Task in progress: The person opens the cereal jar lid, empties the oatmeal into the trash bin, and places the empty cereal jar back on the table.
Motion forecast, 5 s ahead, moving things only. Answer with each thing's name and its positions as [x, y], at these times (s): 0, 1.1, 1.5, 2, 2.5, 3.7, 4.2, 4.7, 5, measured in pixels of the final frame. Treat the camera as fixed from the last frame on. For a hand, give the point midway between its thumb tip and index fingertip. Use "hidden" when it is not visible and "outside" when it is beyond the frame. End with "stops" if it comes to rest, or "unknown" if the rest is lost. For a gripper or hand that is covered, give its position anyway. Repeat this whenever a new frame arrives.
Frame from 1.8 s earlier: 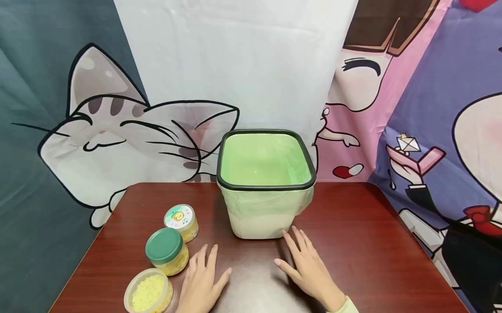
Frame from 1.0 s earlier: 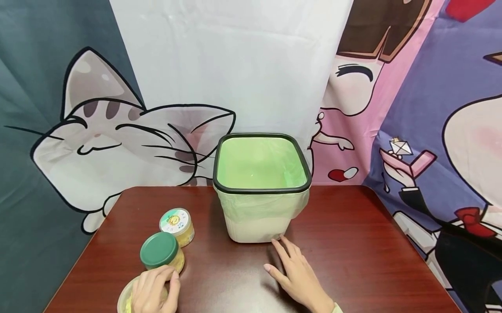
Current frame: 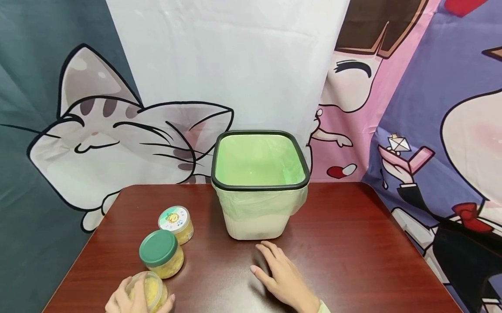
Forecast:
clear jar of yellow cereal: [149, 294] [166, 294] [190, 287] [215, 280] [230, 277] [247, 275] [250, 273] [251, 271] [255, 272]
clear round plastic lid: [145, 291] [163, 291] [188, 283] [215, 275] [229, 273] [246, 271] [252, 268] [254, 265] [260, 267]
left hand: [158, 289] [163, 288] [185, 279] [214, 274] [230, 274] [241, 272] [248, 271] [251, 272] [254, 271]
right hand: [253, 258] [237, 268] [236, 268] [236, 270] [235, 276] [243, 275] [252, 270] [253, 267] [254, 265]

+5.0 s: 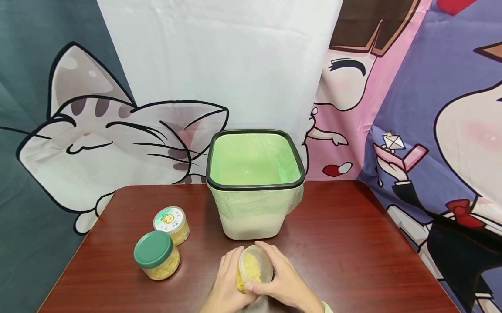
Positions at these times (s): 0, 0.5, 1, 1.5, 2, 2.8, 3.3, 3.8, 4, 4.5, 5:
right hand: [250, 265] [250, 266] [250, 267] [250, 267] [250, 269] [248, 278] [248, 274] [249, 261] [249, 263] [249, 268] [249, 268]

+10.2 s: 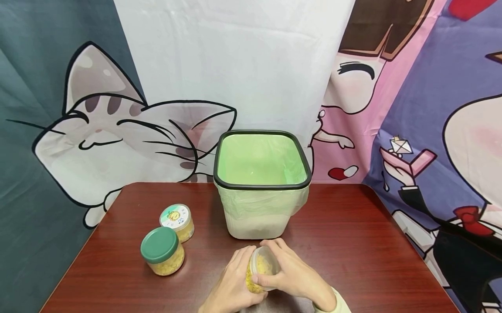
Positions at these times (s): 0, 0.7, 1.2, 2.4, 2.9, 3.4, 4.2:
right hand: [256, 264] [255, 270] [255, 264] [253, 270] [255, 266] [255, 272] [257, 275]

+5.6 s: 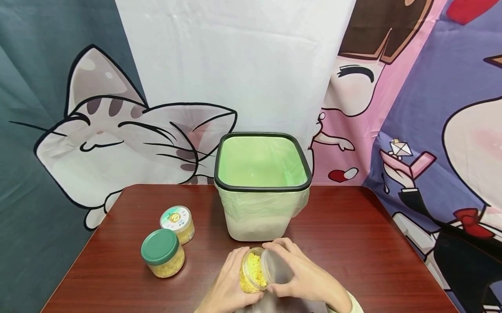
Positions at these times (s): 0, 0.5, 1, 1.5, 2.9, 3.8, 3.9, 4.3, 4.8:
clear jar of yellow cereal: [254, 271] [253, 271] [251, 268] [250, 267] [246, 264] stops
clear round plastic lid: [277, 268] [283, 267] [289, 268] [293, 272] [295, 286] stops
left hand: [256, 273] [255, 273] [252, 270] [251, 268] [248, 264] stops
right hand: [266, 270] [272, 270] [278, 270] [283, 273] [287, 288] [287, 293] [288, 294] [287, 293] [284, 288]

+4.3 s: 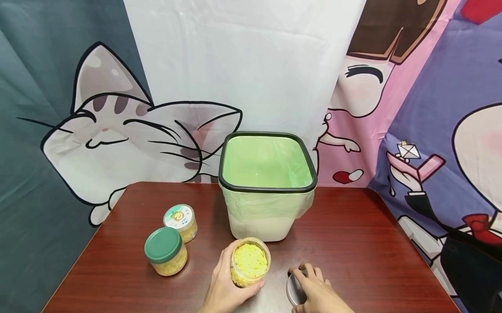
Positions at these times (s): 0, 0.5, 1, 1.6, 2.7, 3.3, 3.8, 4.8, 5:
right hand: [289, 294] [287, 290] [291, 266] [300, 243] [309, 222] [315, 207] [317, 197] [312, 180] [312, 178]

